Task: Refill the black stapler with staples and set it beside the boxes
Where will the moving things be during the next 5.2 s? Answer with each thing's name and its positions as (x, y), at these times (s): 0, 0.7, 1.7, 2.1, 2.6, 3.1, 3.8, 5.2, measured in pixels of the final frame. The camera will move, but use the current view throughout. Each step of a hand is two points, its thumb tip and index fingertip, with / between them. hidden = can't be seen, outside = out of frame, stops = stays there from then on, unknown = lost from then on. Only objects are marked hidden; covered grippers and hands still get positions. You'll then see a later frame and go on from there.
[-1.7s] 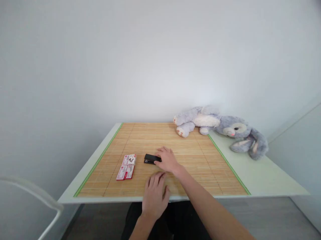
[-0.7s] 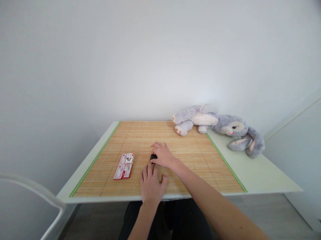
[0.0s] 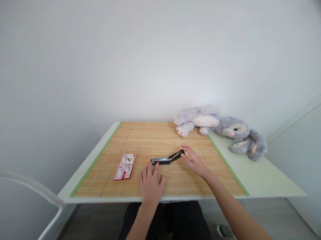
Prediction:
red and white staple box: (127, 171) (127, 171) (129, 170) (164, 174) (170, 173) (170, 174) (162, 174) (167, 176)
left hand: (161, 175)/(160, 163) (137, 174)/(138, 168) (132, 174)/(132, 167) (164, 179)/(166, 166) (171, 179)/(172, 168) (163, 179)/(162, 172) (162, 179)/(161, 172) (164, 184)/(163, 173)
right hand: (183, 155)/(180, 151) (189, 157)/(190, 148) (195, 164)/(195, 157) (177, 172)/(174, 173) (180, 170)/(177, 177) (177, 178)/(174, 171) (166, 172)/(164, 175) (171, 181)/(168, 176)

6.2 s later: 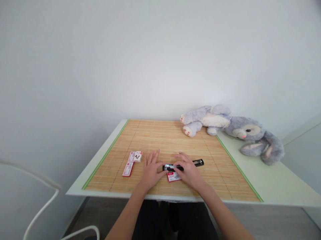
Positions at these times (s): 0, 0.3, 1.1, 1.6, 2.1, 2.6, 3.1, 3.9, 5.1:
left hand: (167, 172)/(167, 166) (168, 174)/(167, 168) (168, 173)/(167, 167) (168, 174)/(168, 167) (169, 174)/(167, 167) (169, 173)/(168, 167) (169, 173)/(168, 166) (170, 174)/(167, 167) (173, 188)/(169, 179)
right hand: (176, 169)/(174, 168) (177, 167)/(174, 167) (179, 171)/(178, 169) (179, 170)/(178, 165) (201, 169)/(198, 162) (196, 165)/(195, 159) (175, 166)/(173, 160) (175, 171)/(174, 164) (189, 172)/(192, 170)

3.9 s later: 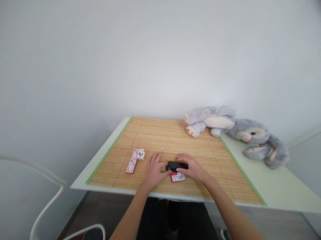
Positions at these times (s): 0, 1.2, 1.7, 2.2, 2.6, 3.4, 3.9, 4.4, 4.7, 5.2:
black stapler: (177, 166) (188, 164) (187, 169) (184, 169) stops
red and white staple box: (178, 177) (179, 177) (171, 174) (173, 173) (173, 173) (175, 173) (175, 173) (175, 173) (175, 173) hidden
red and white staple box: (134, 154) (134, 154) (134, 154) (134, 154) (134, 154) (134, 154) (134, 155) (150, 161) (171, 172) (173, 172)
left hand: (172, 172)/(170, 165) (175, 187)/(172, 177) (172, 183)/(168, 171) (174, 182)/(173, 167) (175, 183)/(174, 168) (136, 159)/(130, 153) (136, 158)/(131, 154) (152, 166)/(146, 159) (173, 179)/(169, 170) (172, 181)/(171, 172)
right hand: (178, 170)/(177, 163) (192, 171)/(195, 170) (187, 185)/(190, 174) (187, 185)/(184, 170) (181, 184)/(182, 170) (181, 186)/(183, 167) (182, 185)/(183, 167) (181, 185)/(183, 168) stops

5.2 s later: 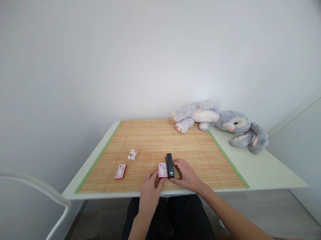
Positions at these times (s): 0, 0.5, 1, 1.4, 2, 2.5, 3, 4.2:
red and white staple box: (120, 171) (120, 171) (120, 171) (122, 171) (161, 172) (162, 170) stops
small white printed box: (132, 155) (132, 155) (132, 155) (132, 155) (132, 155) (132, 155) (132, 155) (146, 155)
left hand: (163, 179)/(162, 171) (163, 181)/(164, 175) (139, 176)/(137, 169) (125, 174)/(120, 171) (164, 176)/(159, 168) (162, 173)/(162, 169) (162, 173)/(164, 169) (142, 154)/(142, 154)

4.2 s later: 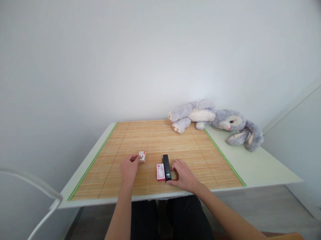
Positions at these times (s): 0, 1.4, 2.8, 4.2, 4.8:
black stapler: (167, 167) (167, 167) (206, 161) stops
red and white staple box: (160, 171) (161, 172) (201, 166) stops
small white printed box: (142, 157) (159, 160) (196, 155) stops
left hand: (139, 156)/(139, 156) (158, 163)/(157, 158) (202, 169)/(191, 153) (199, 170)/(199, 159) (198, 169)/(199, 159)
right hand: (168, 183)/(173, 172) (164, 185)/(171, 173) (207, 176)/(210, 169) (208, 175)/(208, 160) (208, 175)/(208, 161)

